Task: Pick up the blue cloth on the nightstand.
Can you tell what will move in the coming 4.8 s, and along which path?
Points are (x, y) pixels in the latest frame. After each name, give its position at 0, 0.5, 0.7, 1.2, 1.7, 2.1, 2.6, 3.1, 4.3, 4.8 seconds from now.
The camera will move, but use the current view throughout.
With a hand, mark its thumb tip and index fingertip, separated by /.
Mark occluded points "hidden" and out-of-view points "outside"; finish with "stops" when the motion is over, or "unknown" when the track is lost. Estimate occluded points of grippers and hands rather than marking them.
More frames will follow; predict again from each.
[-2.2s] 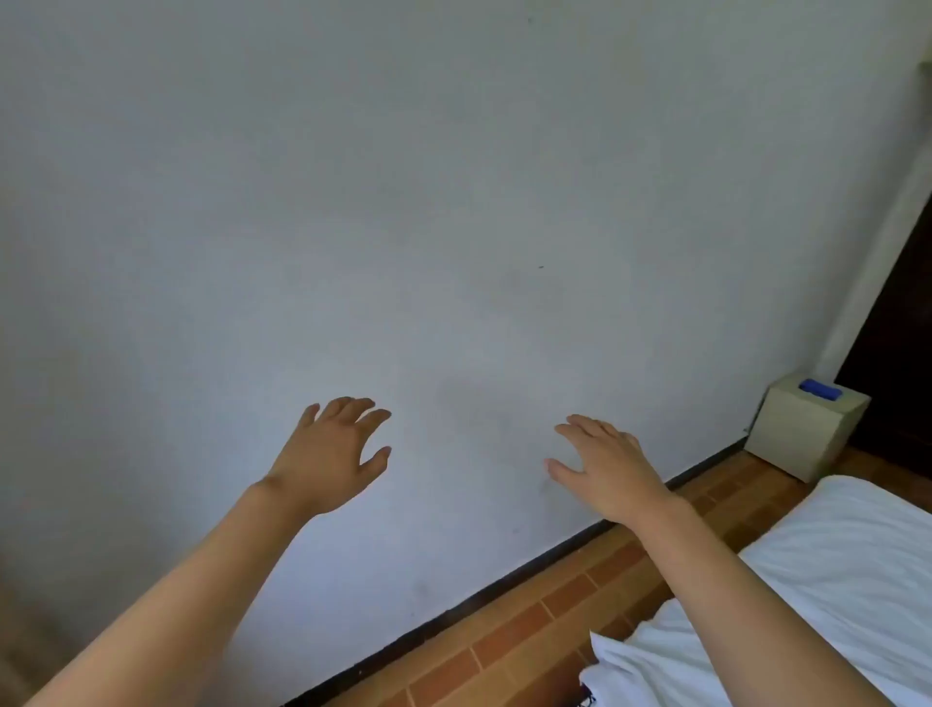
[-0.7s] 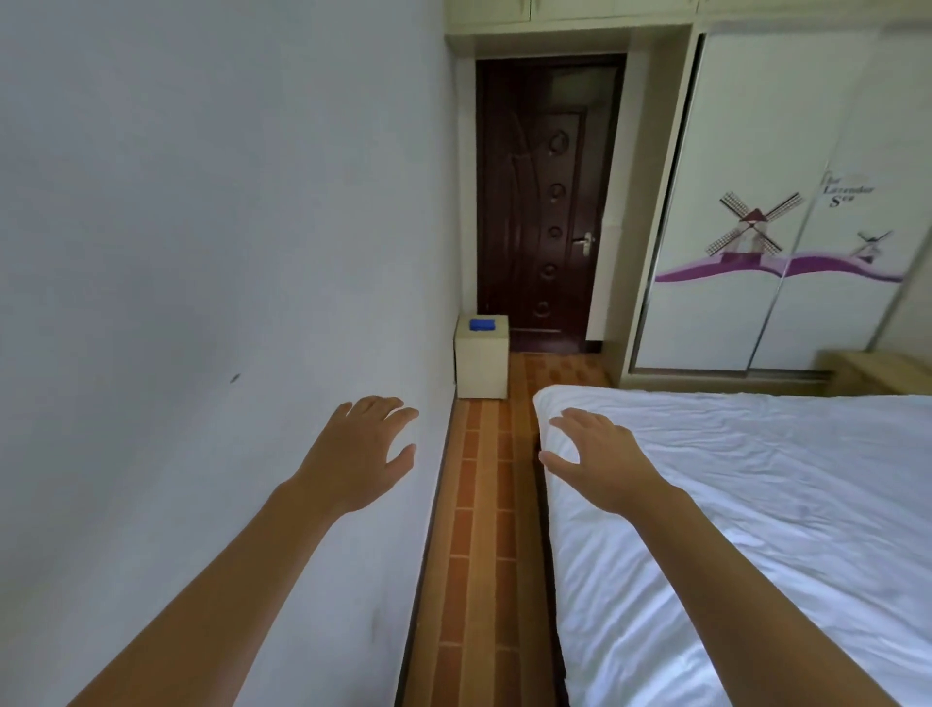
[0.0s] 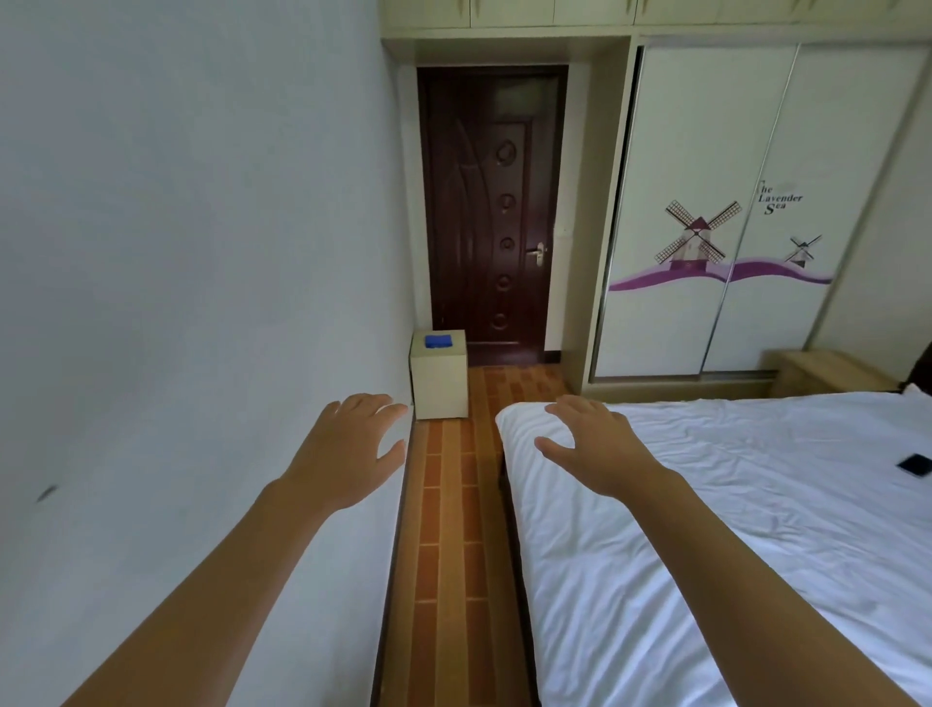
left hand: (403, 436)/(405, 405) (457, 353)/(455, 335) (460, 337)/(458, 321) (442, 296)/(440, 282) (426, 269)/(425, 261) (422, 263)/(421, 256) (439, 245)/(436, 246) (438, 241)/(437, 242) (436, 283)/(434, 286) (430, 325)/(429, 326)
right hand: (536, 434)/(546, 404) (558, 352)/(563, 338) (555, 338)/(561, 325) (518, 299)/(526, 292) (483, 272)/(491, 267) (479, 260)/(486, 256) (486, 248)/(491, 246) (479, 246)/(483, 244) (458, 286)/(459, 286) (439, 324)/(440, 324)

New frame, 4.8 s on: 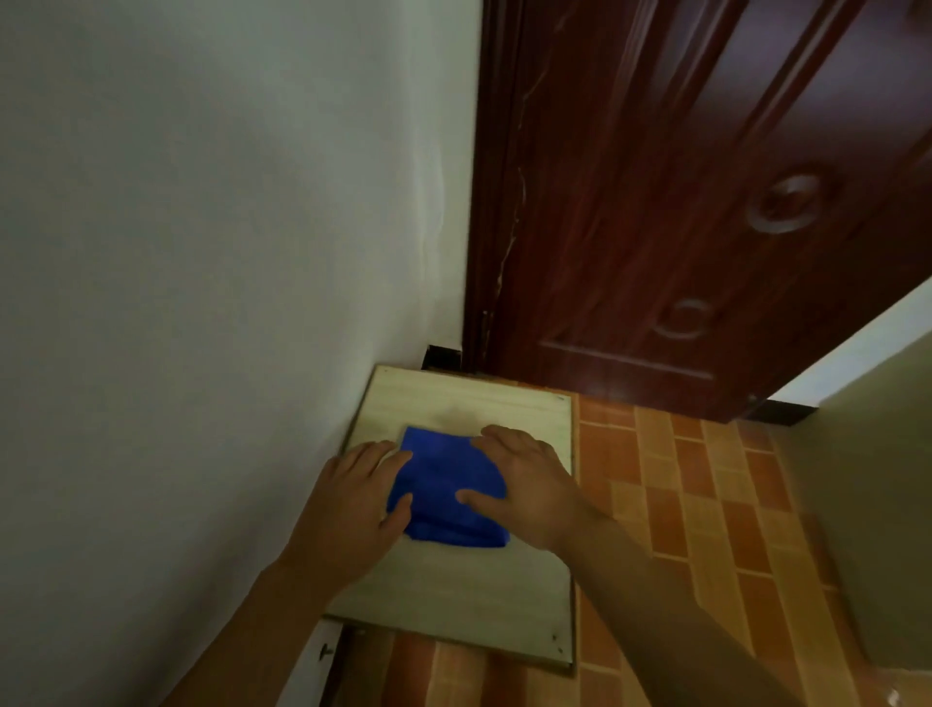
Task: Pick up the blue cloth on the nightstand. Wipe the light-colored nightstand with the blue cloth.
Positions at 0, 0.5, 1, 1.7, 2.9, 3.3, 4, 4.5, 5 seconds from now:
blue cloth: (444, 481) (430, 482) (434, 481) (460, 468) (590, 443) outside hidden hidden hidden
left hand: (408, 492)/(408, 454) (401, 507)/(397, 472) (401, 507)/(397, 473) (406, 512)/(404, 482) (442, 458)/(432, 413) unknown
right hand: (460, 488)/(470, 436) (418, 512)/(430, 435) (420, 495)/(437, 456) (448, 476)/(470, 471) (588, 452)/(615, 459) outside unknown

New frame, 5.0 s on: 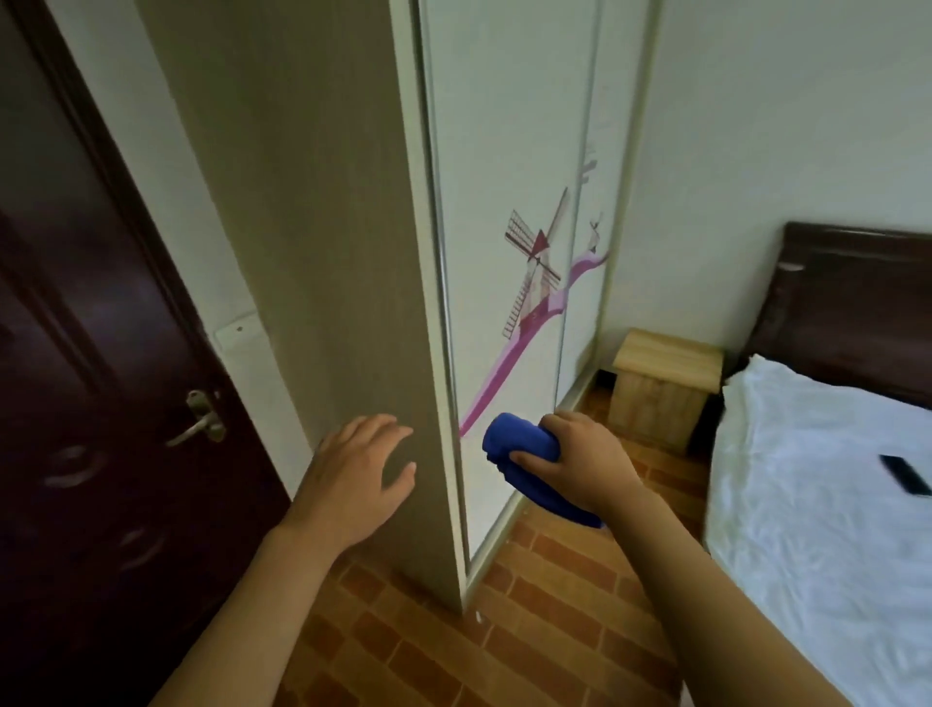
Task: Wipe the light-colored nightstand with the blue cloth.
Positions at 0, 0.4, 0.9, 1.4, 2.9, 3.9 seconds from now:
blue cloth: (523, 443) (620, 408) (650, 346) (725, 323) (719, 249) (698, 285)
left hand: (411, 462)/(410, 426) (529, 401)/(529, 378) (574, 334)/(578, 322) (646, 310)/(649, 299) (664, 244)/(664, 243) (664, 277)/(662, 279)
right hand: (516, 450)/(536, 449) (613, 413)/(630, 414) (644, 348)/(662, 357) (720, 322)/(738, 334) (716, 247)/(727, 256) (696, 283)/(702, 288)

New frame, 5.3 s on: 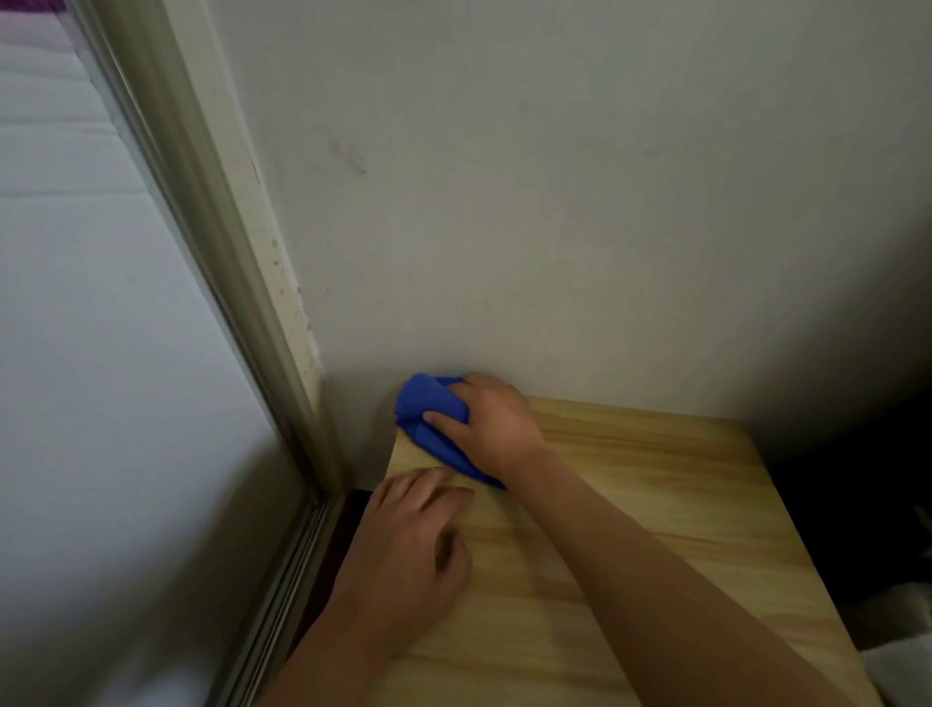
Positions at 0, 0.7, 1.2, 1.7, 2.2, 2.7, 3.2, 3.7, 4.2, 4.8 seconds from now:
blue cloth: (435, 404) (560, 413) (412, 400) (601, 412) (567, 415) (696, 424) (599, 435) (700, 478) (683, 457) (654, 447)
left hand: (456, 541)/(470, 497) (458, 537)/(468, 493) (453, 540)/(465, 495) (555, 546)/(563, 502) (567, 545)/(574, 503) (569, 546)/(575, 503) (575, 546)/(577, 505) (573, 546)/(577, 508) (573, 549)/(576, 511) (443, 587)/(445, 530)
right hand: (429, 409)/(445, 400) (554, 420)/(569, 422) (407, 406)/(426, 402) (595, 421)/(610, 426) (563, 421)/(576, 415) (690, 435)/(706, 444) (601, 443)/(612, 435) (695, 488)/(706, 484) (682, 463)/(695, 482) (652, 454)/(665, 461)

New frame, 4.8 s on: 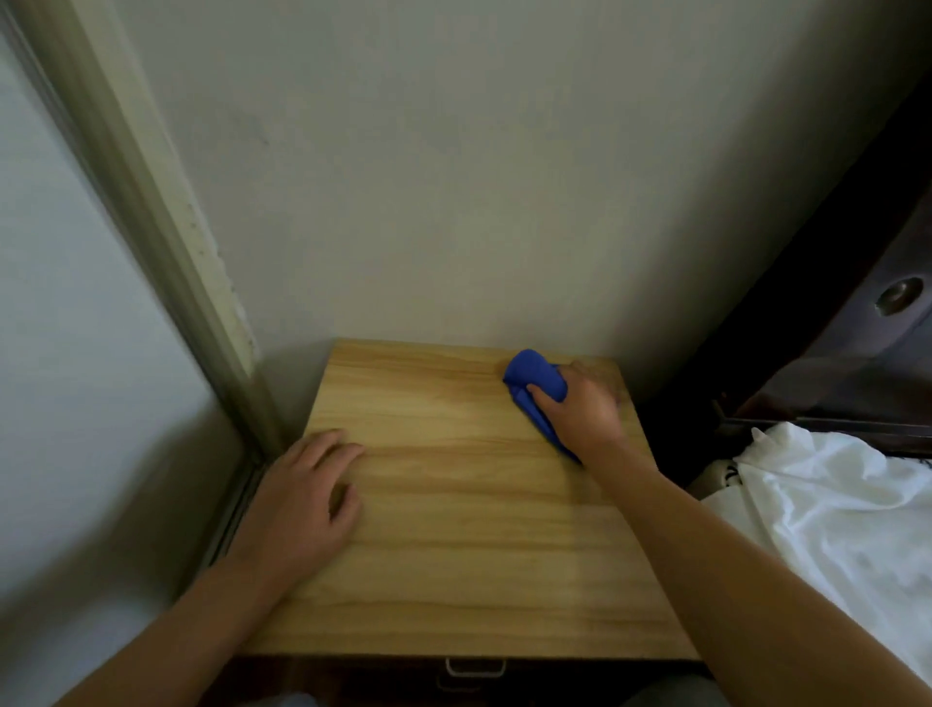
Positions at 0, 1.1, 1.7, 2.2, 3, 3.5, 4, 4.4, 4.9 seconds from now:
blue cloth: (537, 378) (384, 356) (452, 383) (345, 394) (502, 378) (399, 404) (583, 406) (581, 361) (598, 460)
left hand: (355, 487)/(360, 449) (351, 488)/(363, 449) (353, 486)/(365, 446) (352, 491)/(361, 450) (353, 485)/(362, 448) (349, 492)/(359, 453) (499, 495)/(507, 466) stops
right hand: (535, 382)/(548, 389) (380, 361)/(399, 361) (449, 393)/(462, 385) (342, 401)/(358, 384) (496, 385)/(514, 384) (397, 411)/(415, 401) (580, 412)/(592, 403) (578, 366)/(592, 383) (597, 467)/(605, 459)

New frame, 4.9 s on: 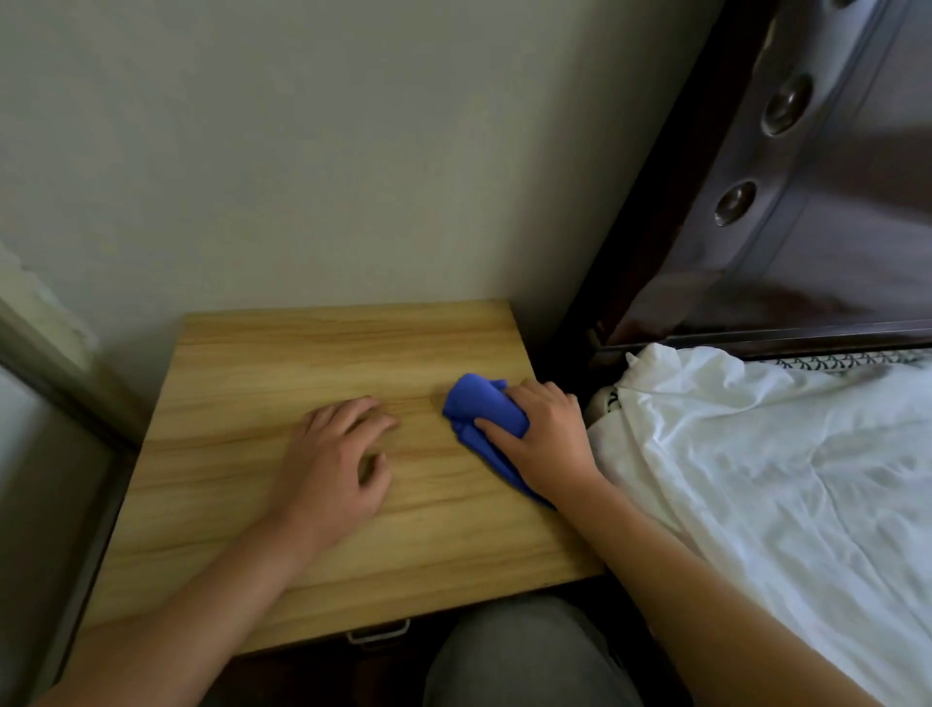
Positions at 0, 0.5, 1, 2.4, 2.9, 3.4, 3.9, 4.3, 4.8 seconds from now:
blue cloth: (486, 407) (461, 338) (315, 368) (216, 465) (178, 373) (139, 454) (131, 399) (103, 509) (112, 422)
left hand: (382, 460)/(392, 427) (383, 457)/(393, 425) (250, 504)/(258, 457) (185, 576)/(198, 515) (187, 575)/(198, 520) (169, 591)/(171, 534) (133, 666)/(127, 600) (112, 683)/(100, 617) (114, 685)/(100, 625)
right hand: (484, 414)/(495, 405) (457, 344)/(469, 336) (315, 373)/(340, 361) (206, 474)/(230, 451) (170, 382)/(197, 365) (131, 462)/(167, 445) (119, 412)/(155, 399) (90, 523)/(129, 499) (101, 434)/(138, 421)

